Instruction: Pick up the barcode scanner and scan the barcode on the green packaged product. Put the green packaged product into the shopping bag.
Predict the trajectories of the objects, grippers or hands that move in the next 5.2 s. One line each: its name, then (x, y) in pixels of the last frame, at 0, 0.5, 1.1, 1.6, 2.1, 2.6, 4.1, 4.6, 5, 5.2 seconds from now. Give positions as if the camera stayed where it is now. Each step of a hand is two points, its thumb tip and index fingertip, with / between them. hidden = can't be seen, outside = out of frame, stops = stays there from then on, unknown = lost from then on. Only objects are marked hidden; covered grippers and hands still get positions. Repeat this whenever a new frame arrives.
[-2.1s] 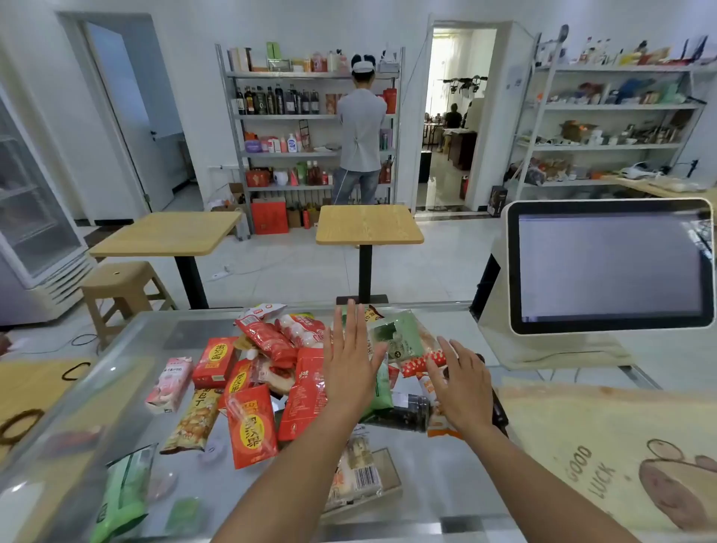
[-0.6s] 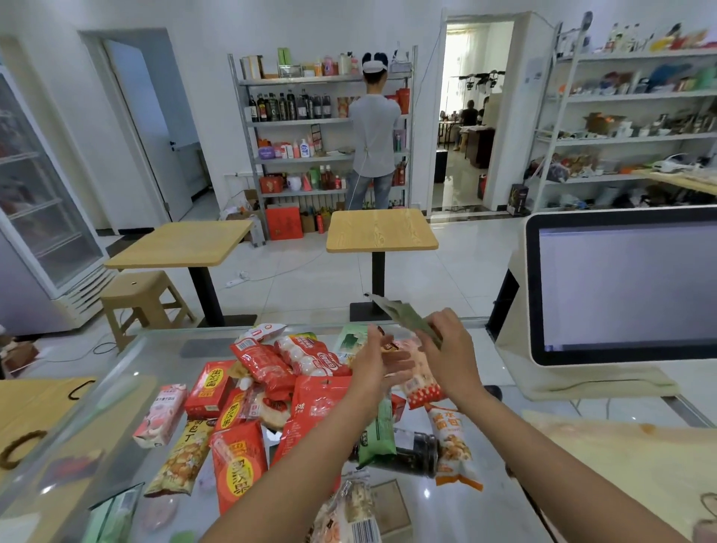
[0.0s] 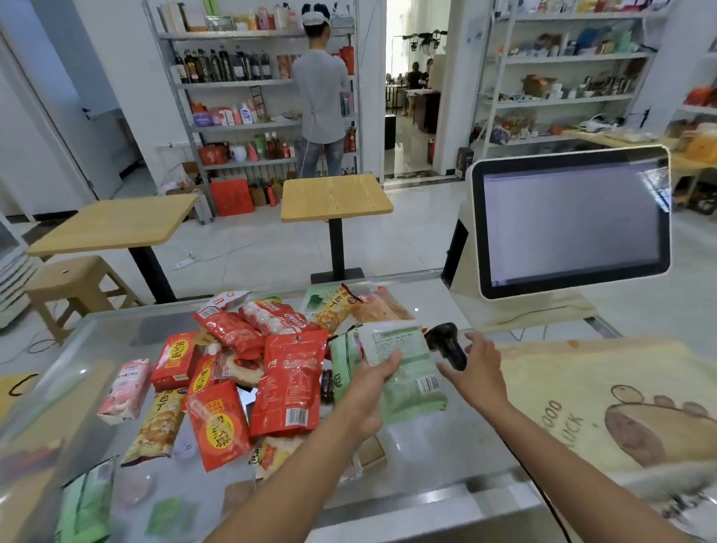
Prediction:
pale green flat pouch: (403, 369) (435, 413) (455, 453) (413, 449) (409, 443) (411, 440) (422, 444) (435, 376) (450, 364) (413, 340)
black barcode scanner: (450, 347) (462, 355) (543, 375) (523, 421) (518, 416) (521, 405) (482, 394) (480, 402) stops
yellow plastic shopping bag: (611, 409) (611, 409) (611, 409) (611, 409) (611, 409) (611, 409) (611, 409) (608, 400) (504, 324) (445, 285)
left hand: (402, 357)/(408, 353) (428, 402)/(427, 400) (450, 441)/(437, 405) (433, 461)/(386, 407) (427, 457)/(385, 402) (426, 454)/(386, 400) (433, 430)/(386, 393) (436, 349)/(427, 345) (453, 339)/(446, 328) (421, 319)/(420, 290)
right hand: (439, 364)/(464, 336) (436, 342)/(449, 360) (511, 332)/(504, 386) (483, 365)/(487, 432) (472, 359)/(486, 425) (473, 348)/(486, 417) (449, 370)/(460, 396) (545, 355)/(533, 344) (481, 280)/(475, 278) (425, 205)/(427, 207)

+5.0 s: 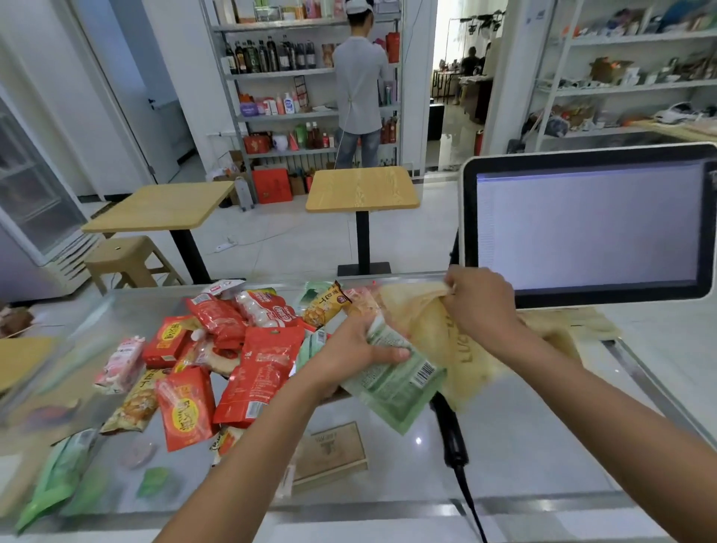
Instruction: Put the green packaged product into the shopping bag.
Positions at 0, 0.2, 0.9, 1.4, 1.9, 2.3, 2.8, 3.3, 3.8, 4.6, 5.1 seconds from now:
pale green flat pouch: (394, 378) (347, 352) (270, 317) (235, 303) (197, 322) (242, 270) (204, 242) (200, 271) (185, 247) (311, 319) (352, 301)
yellow plastic shopping bag: (470, 341) (393, 293) (303, 346) (324, 325) (329, 310) (285, 321) (285, 261) (278, 271) (286, 269) (312, 314) (346, 288)
left hand: (405, 352)/(402, 339) (360, 328)/(364, 297) (259, 288)/(280, 271) (219, 276)/(258, 263) (204, 300)/(210, 288) (257, 257)/(270, 242) (210, 216)/(191, 189) (213, 246)/(206, 236) (192, 226)/(190, 205) (287, 302)/(273, 271) (291, 273)/(300, 277)
right hand: (455, 290)/(451, 287) (391, 205)/(397, 207) (273, 250)/(280, 248) (318, 246)/(319, 249) (322, 235)/(334, 229) (257, 224)/(259, 230) (370, 213)/(386, 194) (338, 267)/(346, 254) (386, 294)/(360, 264) (352, 310)/(355, 317) (398, 270)/(383, 275)

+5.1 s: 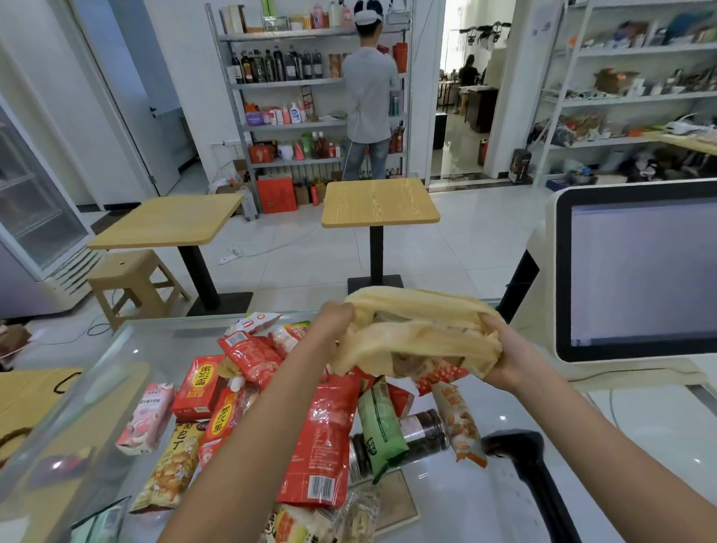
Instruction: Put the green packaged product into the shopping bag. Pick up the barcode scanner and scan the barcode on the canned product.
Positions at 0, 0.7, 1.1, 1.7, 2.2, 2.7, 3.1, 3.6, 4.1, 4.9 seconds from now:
pale green flat pouch: (417, 346) (464, 319) (461, 341) stops
black barcode scanner: (534, 476) (534, 476) (534, 476) (534, 476) (534, 476) (540, 484) (552, 494) (573, 491) (560, 486) (555, 474)
yellow plastic shopping bag: (414, 334) (474, 330) (460, 356) (456, 355) (459, 354) (468, 356) stops
clear can with dark contents: (409, 439) (409, 439) (409, 439) (409, 439) (409, 439) (439, 444) (435, 460) (467, 461) (461, 440) (445, 409)
left hand: (346, 313)/(354, 317) (449, 332)/(433, 317) (407, 353)/(424, 317) (438, 379)/(444, 317) (456, 359)/(458, 315) (446, 445)/(417, 412) (426, 464)/(423, 442) (471, 499)/(471, 439) (480, 471)/(450, 409) (468, 445)/(442, 384)
right hand: (474, 312)/(456, 319) (505, 325)/(495, 327) (480, 346)/(473, 364) (462, 377)/(480, 310) (485, 363)/(510, 323) (499, 455)/(522, 470) (504, 467)/(512, 480) (526, 461)/(530, 472) (508, 456)/(512, 467) (505, 442)/(506, 452)

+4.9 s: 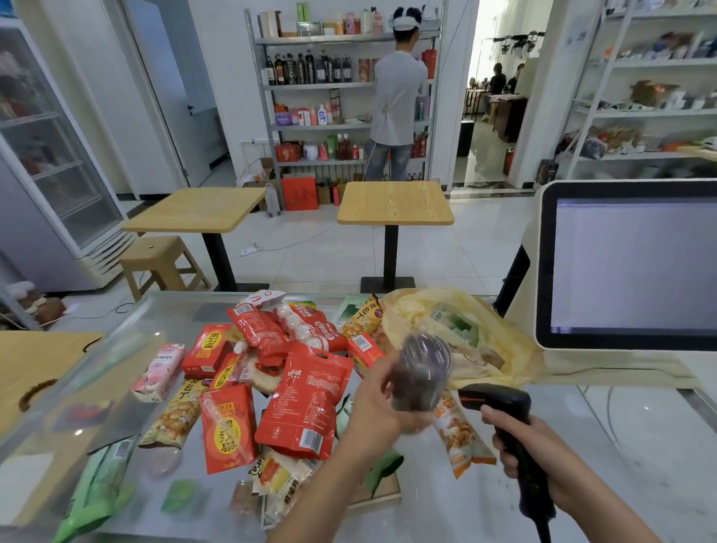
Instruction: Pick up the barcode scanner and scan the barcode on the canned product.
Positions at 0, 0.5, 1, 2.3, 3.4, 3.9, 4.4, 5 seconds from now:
black barcode scanner: (518, 442) (498, 456) (481, 456) (564, 421) (578, 409) (579, 395) (573, 407) (577, 410)
clear can with dark contents: (419, 373) (443, 437) (416, 426) (447, 425) (447, 425) (441, 428) stops
left hand: (437, 406)/(417, 350) (438, 441)/(444, 405) (429, 464)/(396, 456) (485, 504)/(430, 413) (483, 500)/(429, 414) (476, 498)/(423, 413) (471, 496)/(420, 414) (473, 508)/(424, 421)
right hand: (476, 413)/(478, 425) (457, 432)/(451, 429) (440, 434)/(439, 430) (500, 341)/(520, 424) (510, 329)/(533, 415) (508, 319)/(517, 400) (501, 329)/(530, 412) (510, 329)/(534, 410)

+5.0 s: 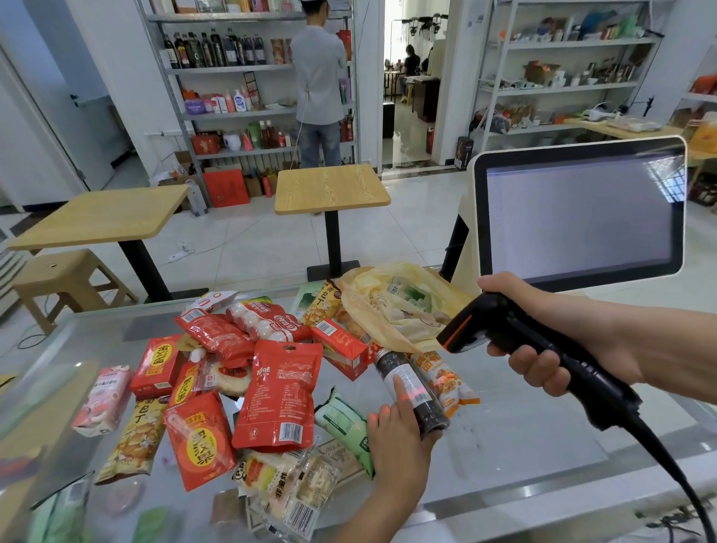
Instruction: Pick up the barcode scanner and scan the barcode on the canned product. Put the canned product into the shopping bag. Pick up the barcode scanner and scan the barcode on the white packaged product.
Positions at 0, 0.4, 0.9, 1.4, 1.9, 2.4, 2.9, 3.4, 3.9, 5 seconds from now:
black barcode scanner: (531, 344) (471, 370) (427, 399) (409, 413) (409, 413) (409, 413) (409, 413) (409, 413) (410, 413) (492, 374)
clear can with dark contents: (411, 391) (406, 385) (360, 361) (380, 256) (398, 238) (416, 287) (417, 300) stops
white and orange snack packet: (447, 383) (447, 383) (447, 383) (447, 383) (447, 383) (447, 383) (446, 373) (399, 368) (350, 409) (411, 394)
left hand: (450, 453)/(397, 388) (444, 412)/(380, 371) (330, 378)/(338, 371) (373, 322)/(361, 300) (379, 331)/(399, 297) (361, 368)/(375, 344) (384, 390)/(396, 375) (392, 339)/(378, 341) (336, 383)/(329, 392) (394, 395)/(405, 365)
right hand: (471, 285)/(499, 351) (437, 318)/(444, 374) (399, 348)/(396, 380) (403, 311)/(397, 352) (388, 286)/(404, 253) (409, 327)/(423, 282) (445, 404)/(455, 378) (430, 383)/(412, 369) (392, 375)/(388, 424) (457, 329)/(473, 387)

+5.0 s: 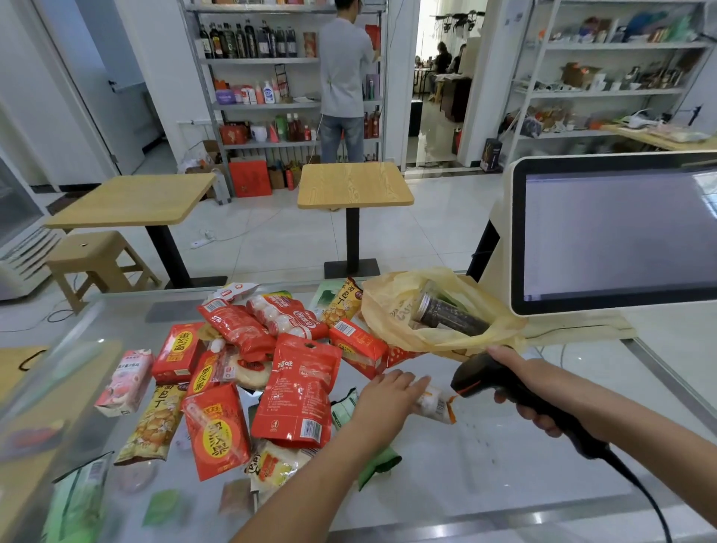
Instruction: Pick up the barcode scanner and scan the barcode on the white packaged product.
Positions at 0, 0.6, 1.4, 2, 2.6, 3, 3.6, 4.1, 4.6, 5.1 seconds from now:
black barcode scanner: (518, 392) (508, 360) (476, 356) (466, 371) (441, 379) (460, 375) (473, 372) (474, 367) (484, 351) (449, 377)
white and orange snack packet: (428, 403) (407, 398) (384, 400) (353, 356) (335, 325) (332, 322) (323, 306) (324, 275) (334, 257) (337, 272)
left hand: (411, 403)/(423, 373) (377, 393)/(402, 361) (376, 384)/(353, 370) (339, 351)/(330, 332) (324, 317)/(314, 300) (322, 312)/(312, 296) (316, 301)/(307, 283) (314, 269)/(306, 254) (323, 248)/(315, 231) (330, 262)/(319, 247)
right hand: (485, 343)/(497, 404) (455, 322)/(492, 378) (450, 304)/(449, 362) (443, 317)/(438, 375) (417, 333)/(418, 387) (440, 324)/(431, 386) (458, 320)/(450, 388) (459, 315)/(444, 382) (479, 294)/(457, 368) (429, 335)/(429, 380)

